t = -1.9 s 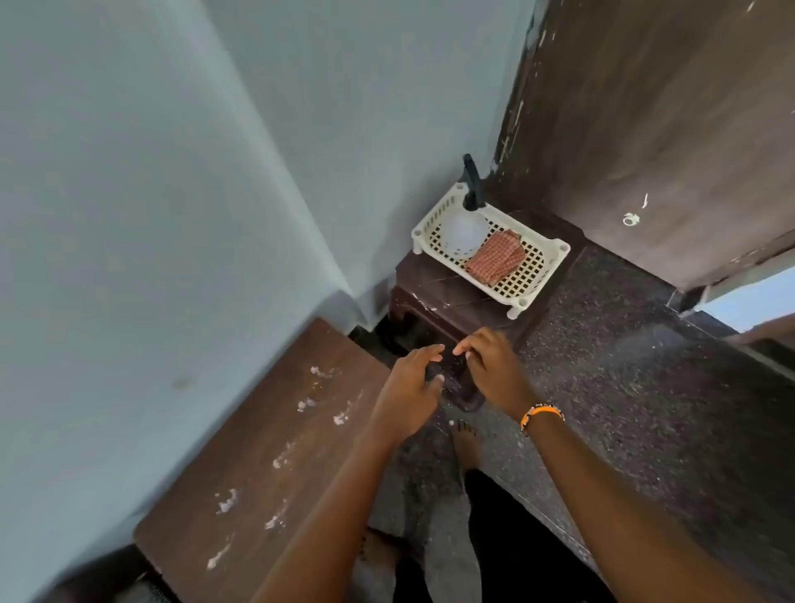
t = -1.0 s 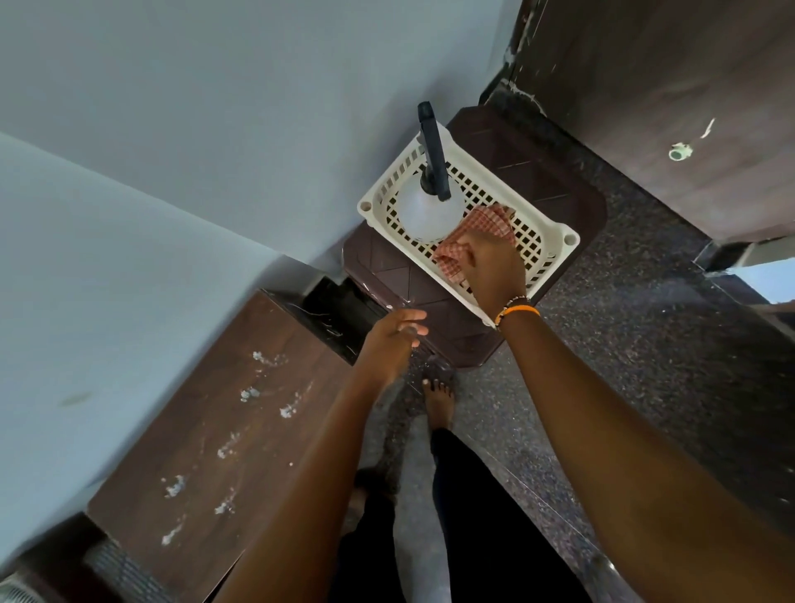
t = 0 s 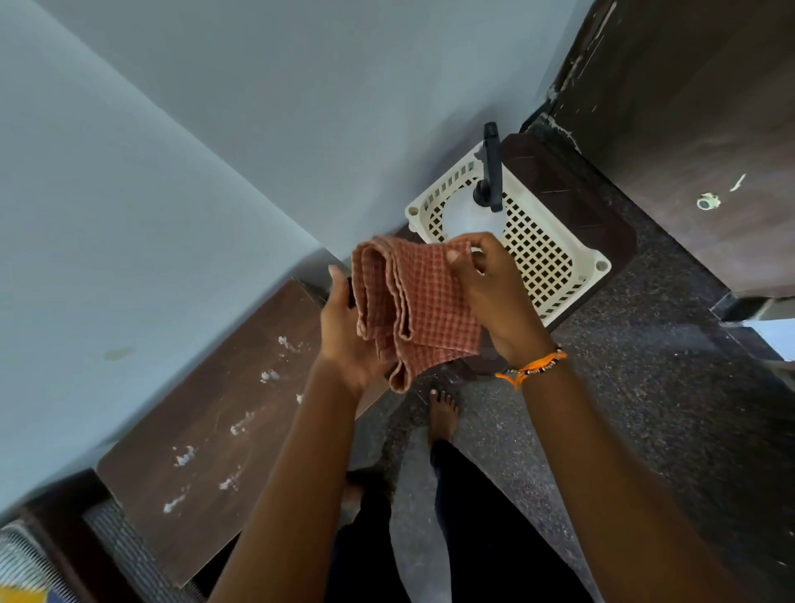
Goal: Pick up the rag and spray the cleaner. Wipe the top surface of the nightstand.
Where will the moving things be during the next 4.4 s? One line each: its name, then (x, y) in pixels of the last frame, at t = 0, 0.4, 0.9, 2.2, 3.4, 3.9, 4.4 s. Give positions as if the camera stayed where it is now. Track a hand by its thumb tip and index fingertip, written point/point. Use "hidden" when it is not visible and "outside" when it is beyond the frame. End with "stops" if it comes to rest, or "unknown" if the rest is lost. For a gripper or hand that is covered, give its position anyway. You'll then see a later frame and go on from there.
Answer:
red checkered rag: (415, 306) (427, 305) (372, 301) (326, 311) (384, 313) (385, 335) (293, 457)
white spray bottle with black trigger: (477, 204) (477, 204) (490, 230) (450, 367) (482, 219) (492, 218) (492, 218)
left hand: (343, 262)/(415, 263) (385, 281)/(414, 276) (340, 293)/(367, 268) (297, 330)/(318, 285) (351, 294)/(380, 276) (340, 315)/(373, 308) (267, 478)/(270, 476)
right hand: (449, 247)/(443, 242) (476, 214)/(494, 190) (470, 193)/(485, 208) (387, 328)/(392, 324) (463, 187)/(479, 190) (409, 296)/(392, 306) (275, 456)/(264, 446)

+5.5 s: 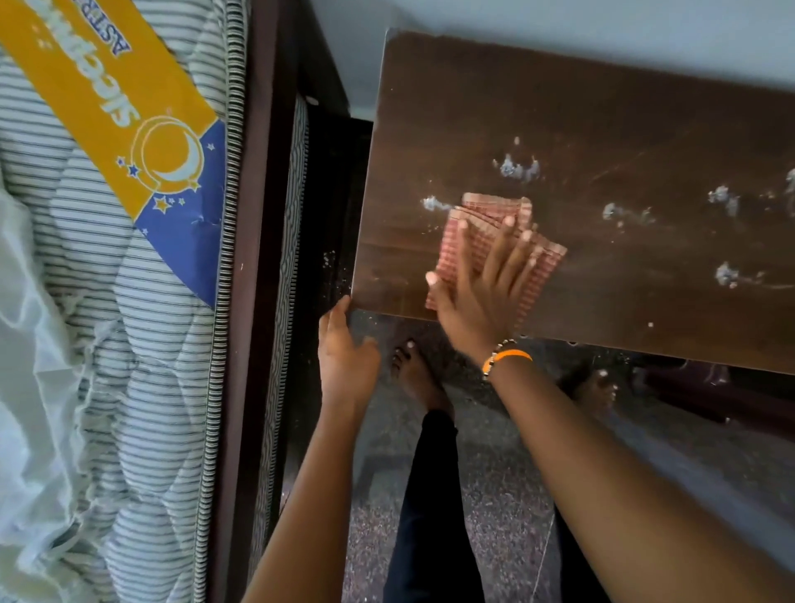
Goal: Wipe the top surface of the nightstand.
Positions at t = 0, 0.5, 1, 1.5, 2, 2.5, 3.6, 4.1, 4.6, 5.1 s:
red checkered rag: (493, 255) (431, 262) (413, 274) (509, 166) (414, 170) (439, 78) (526, 195) (443, 282) (643, 312) (473, 292)
left hand: (367, 339)/(346, 295) (360, 347)/(338, 299) (367, 356)/(340, 300) (399, 326)/(353, 239) (399, 332)/(345, 241) (414, 340)/(379, 245) (431, 366)/(409, 312) (404, 397)/(383, 332) (427, 397)/(419, 328) (431, 399)/(425, 332)
right hand: (431, 272)/(463, 225) (409, 311)/(394, 261) (379, 308)/(373, 263) (480, 189)/(483, 141) (374, 201)/(372, 152) (407, 97)/(406, 42) (480, 218)/(492, 172) (431, 328)/(404, 291) (590, 332)/(617, 291) (455, 330)/(438, 282)

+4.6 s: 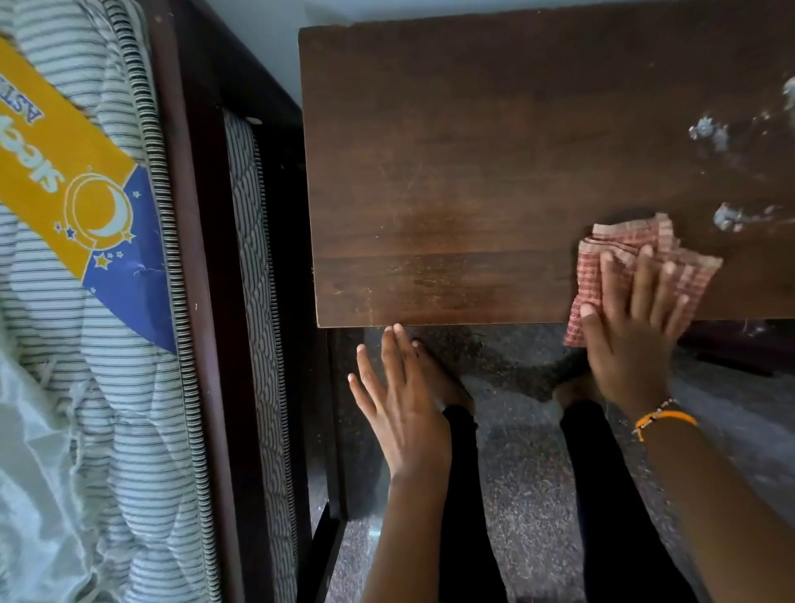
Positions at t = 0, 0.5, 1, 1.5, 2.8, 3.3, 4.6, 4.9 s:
red checkered rag: (638, 276) (447, 286) (721, 250) (636, 256) (622, 73) outside outside outside
left hand: (411, 407)/(394, 334) (423, 405)/(403, 337) (530, 386)/(532, 318) (547, 365)/(538, 313) (596, 360)/(585, 252) (619, 353)/(621, 238) (618, 351)/(640, 252) (613, 349)/(634, 254)
right hand: (582, 307)/(607, 257) (434, 329)/(406, 283) (654, 290)/(670, 232) (575, 286)/(592, 234) (560, 128)/(566, 65) outside outside (775, 259)/outside

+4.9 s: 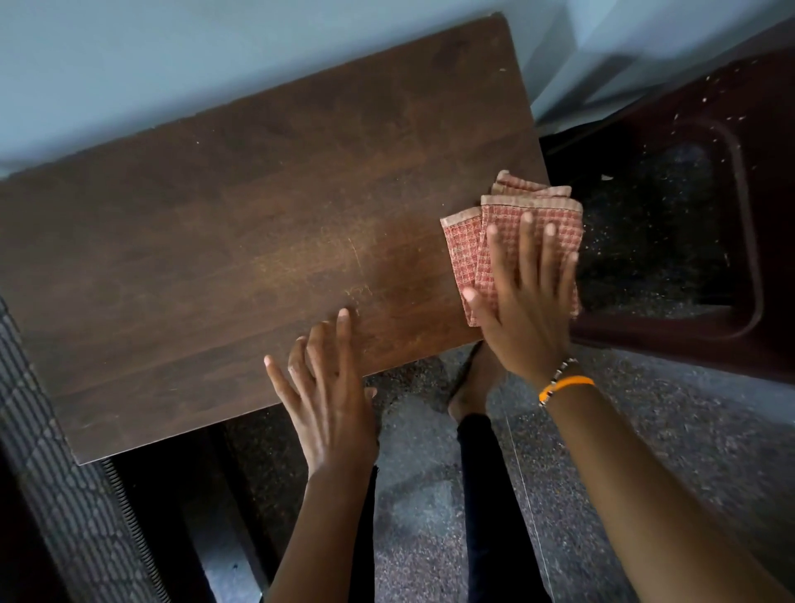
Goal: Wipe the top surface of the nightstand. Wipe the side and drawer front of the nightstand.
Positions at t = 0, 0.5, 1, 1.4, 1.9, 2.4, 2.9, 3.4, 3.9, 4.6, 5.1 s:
red checkered rag: (513, 252) (331, 212) (408, 320) (277, 161) (220, 292) (172, 391) (244, 396) (123, 412) (218, 383) (213, 396) (162, 409)
left hand: (372, 401)/(341, 315) (347, 408)/(283, 322) (316, 440)/(265, 373) (247, 450)/(214, 401) (199, 479)/(175, 419) (152, 499)/(59, 470) (143, 529)/(59, 501) (135, 480)/(111, 441) (143, 454)/(120, 421) (156, 445)/(144, 414) (151, 431)/(149, 410)
right hand: (471, 284)/(500, 226) (330, 278)/(302, 217) (373, 367)/(388, 312) (242, 212)/(251, 147) (252, 340)/(193, 314) (183, 444)/(136, 404) (263, 443)/(227, 411) (138, 432)/(91, 440) (248, 382)/(195, 416) (235, 386)/(180, 423) (198, 408)/(145, 421)

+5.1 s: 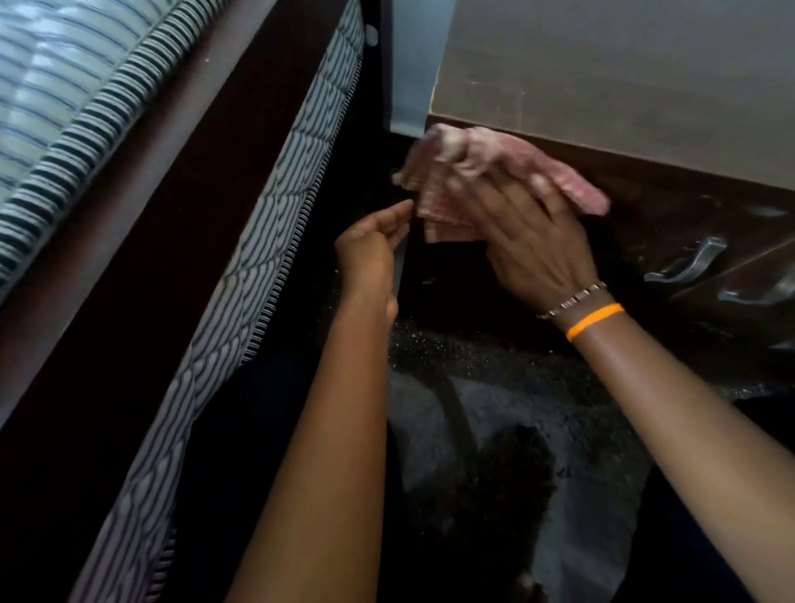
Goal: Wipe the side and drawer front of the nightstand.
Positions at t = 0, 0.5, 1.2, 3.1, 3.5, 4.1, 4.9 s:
red checkered rag: (491, 178) (451, 178) (444, 316) hidden (539, 315) (494, 316) (592, 256)
left hand: (386, 237)/(412, 208) (401, 253)/(411, 222) (396, 324)/(385, 278) (433, 344)/(420, 294) (445, 326)/(437, 284) (463, 320)/(456, 297) (480, 281)/(476, 233)
right hand: (502, 223)/(465, 175) (455, 219)/(419, 174) (465, 345)/(441, 335) unknown

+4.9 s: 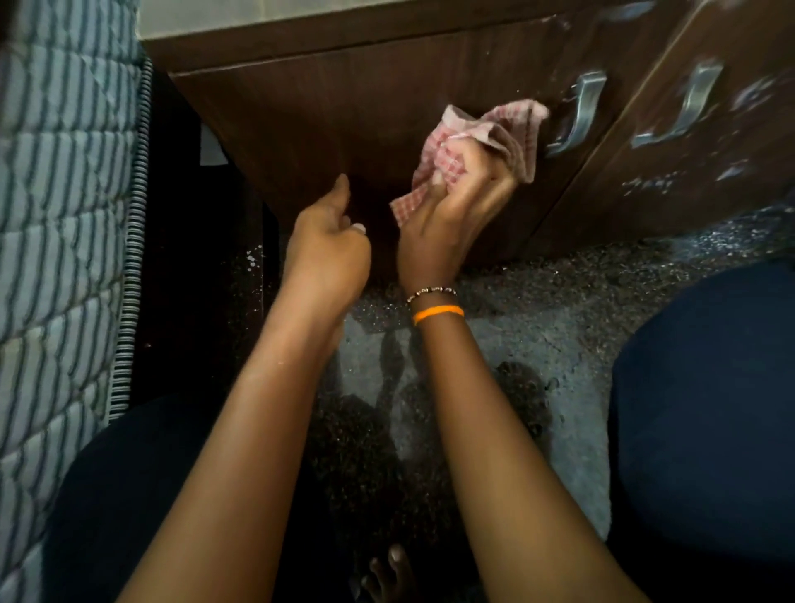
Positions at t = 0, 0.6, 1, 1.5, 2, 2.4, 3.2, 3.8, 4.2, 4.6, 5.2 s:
red checkered rag: (472, 152) (463, 278) (419, 165) (437, 282) (523, 206) (525, 134) (615, 55) (616, 79) (545, 218) (545, 87) (528, 271)
left hand: (355, 229)/(336, 175) (365, 245)/(344, 166) (343, 242)/(345, 172) (351, 247)/(346, 161) (376, 241)/(364, 162) (403, 213)/(431, 113) (378, 203)/(420, 81) (436, 211)/(470, 106) (432, 214)/(467, 101) (412, 209)/(439, 116) (430, 248)/(452, 201)
right hand: (444, 179)/(461, 142) (464, 266)/(473, 265) (396, 191)/(422, 158) (446, 269)/(467, 271) (514, 219)/(548, 188) (483, 178)/(503, 130) (606, 95)/(616, 29) (603, 142)/(609, 55) (556, 238)/(553, 195) (522, 122)/(520, 80) (539, 284)/(535, 253)

